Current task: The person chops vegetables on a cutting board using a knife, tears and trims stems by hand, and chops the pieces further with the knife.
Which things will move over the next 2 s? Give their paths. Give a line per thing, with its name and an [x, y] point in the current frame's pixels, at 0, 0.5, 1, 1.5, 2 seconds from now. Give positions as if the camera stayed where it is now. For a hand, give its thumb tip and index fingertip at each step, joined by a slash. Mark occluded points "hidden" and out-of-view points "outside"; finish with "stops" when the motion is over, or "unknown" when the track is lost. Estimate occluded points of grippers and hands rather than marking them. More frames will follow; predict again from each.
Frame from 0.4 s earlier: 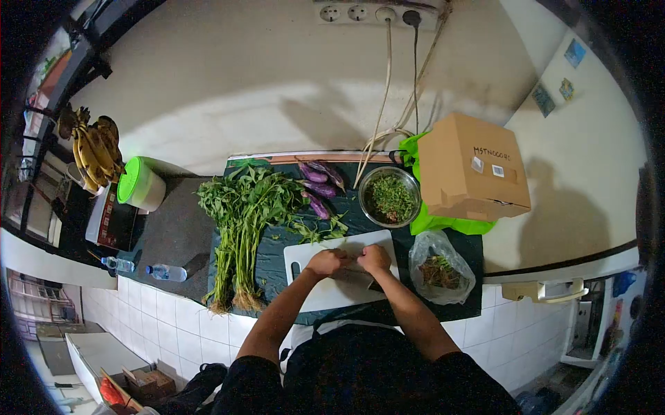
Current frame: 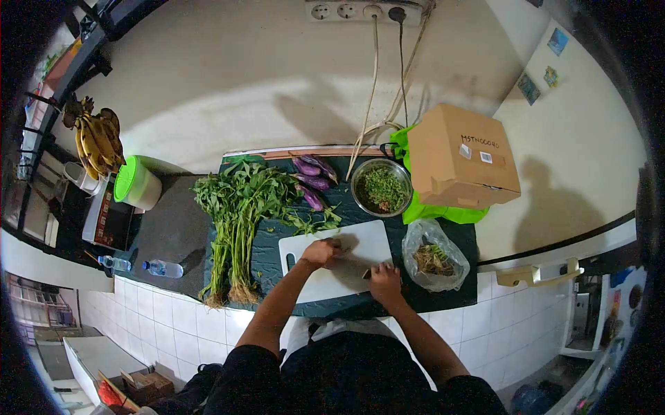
black-handled kitchen knife: [359, 270] [378, 302] [354, 269] stops
right hand: [372, 277]/[375, 270] [381, 317]/[390, 309] [353, 284]/[360, 283] [350, 281]/[358, 277] [351, 291]/[360, 286]

